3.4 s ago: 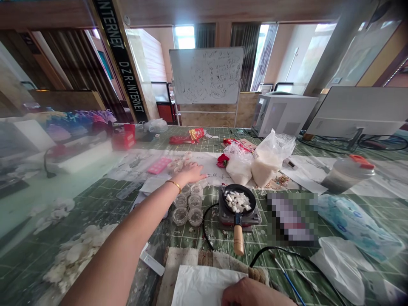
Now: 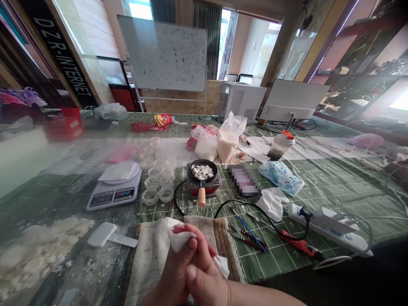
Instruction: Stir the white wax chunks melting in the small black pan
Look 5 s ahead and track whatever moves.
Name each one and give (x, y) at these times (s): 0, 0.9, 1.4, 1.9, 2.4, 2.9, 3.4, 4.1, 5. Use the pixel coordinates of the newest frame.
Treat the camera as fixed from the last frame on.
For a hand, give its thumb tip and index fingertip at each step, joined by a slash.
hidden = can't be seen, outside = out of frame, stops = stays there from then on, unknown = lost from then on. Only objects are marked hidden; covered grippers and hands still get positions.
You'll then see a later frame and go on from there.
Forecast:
white paper tissue: (191, 244) (191, 245) (209, 247) (187, 268) (193, 247) (191, 238) (195, 231) stops
thin blue stirring tool: (249, 228) (249, 228) (249, 228) (249, 228) (247, 226) (246, 225) (245, 224) (269, 205) (213, 165)
left hand: (196, 240)/(204, 244) (199, 267)/(204, 240) (219, 286)/(207, 236) (169, 242)/(180, 233) (161, 230)/(162, 223) (159, 222)/(162, 216) (206, 274)/(211, 238) (203, 276)/(209, 240) (169, 184)/(174, 180)
right hand: (187, 271)/(180, 229) (197, 258)/(200, 215) (202, 240)/(203, 250) (217, 267)/(206, 220) (216, 221)/(215, 221) (216, 214)/(214, 216) (255, 232)/(255, 234) (268, 198)/(268, 201) (214, 158)/(210, 165)

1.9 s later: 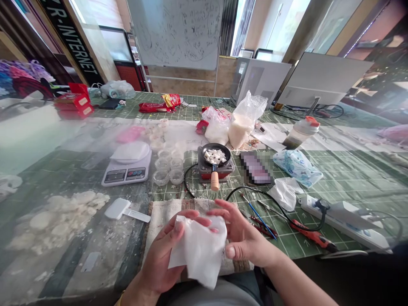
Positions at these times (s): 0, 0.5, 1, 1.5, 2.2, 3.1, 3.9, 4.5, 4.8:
white paper tissue: (200, 248) (203, 228) (201, 220) (206, 213) stops
thin blue stirring tool: (258, 216) (257, 214) (257, 212) (257, 210) (293, 190) (227, 138) (235, 140) (237, 139) (231, 141)
left hand: (182, 222)/(193, 214) (172, 210)/(173, 204) (170, 202)/(173, 197) (215, 252)/(221, 222) (212, 254)/(219, 223) (181, 167)/(186, 163) (206, 179)/(206, 169) (197, 173)/(196, 167) (199, 175)/(195, 167)
right hand: (232, 252)/(219, 205) (227, 206)/(225, 206) (227, 199)/(224, 201) (266, 220)/(266, 221) (290, 187)/(288, 191) (230, 142)/(224, 149) (237, 145)/(232, 148) (237, 144)/(232, 149) (233, 145)/(228, 147)

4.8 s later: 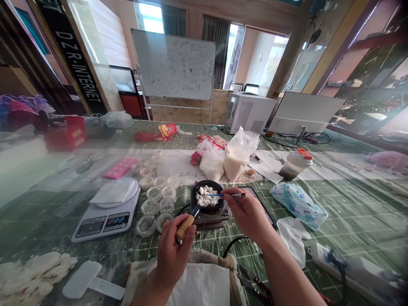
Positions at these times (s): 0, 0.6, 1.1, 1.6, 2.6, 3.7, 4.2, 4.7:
thin blue stirring tool: (226, 196) (231, 191) (230, 196) (228, 197) (220, 197) (237, 195) (232, 198) (229, 199)
right hand: (229, 195)/(224, 194) (232, 192)/(226, 190) (233, 194)/(228, 195) (230, 196)/(225, 197) (221, 200)/(215, 197) (235, 194)/(230, 194) (231, 197)/(226, 198) (232, 199)/(226, 201)

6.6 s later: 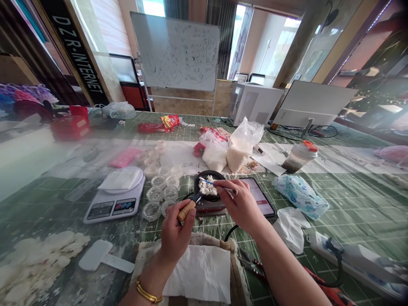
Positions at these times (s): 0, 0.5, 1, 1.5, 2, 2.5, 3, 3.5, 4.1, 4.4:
thin blue stirring tool: (217, 185) (223, 188) (226, 186) (233, 184) (237, 188) (234, 189) (226, 190) (221, 194) (232, 185) (238, 186)
right hand: (221, 189)/(214, 186) (221, 189)/(216, 185) (225, 188)/(220, 186) (232, 186)/(226, 183) (234, 187)/(228, 187) (233, 189)/(227, 191) (228, 191)/(223, 192) (223, 194)/(216, 193) (230, 185)/(225, 183) (235, 185)/(232, 186)

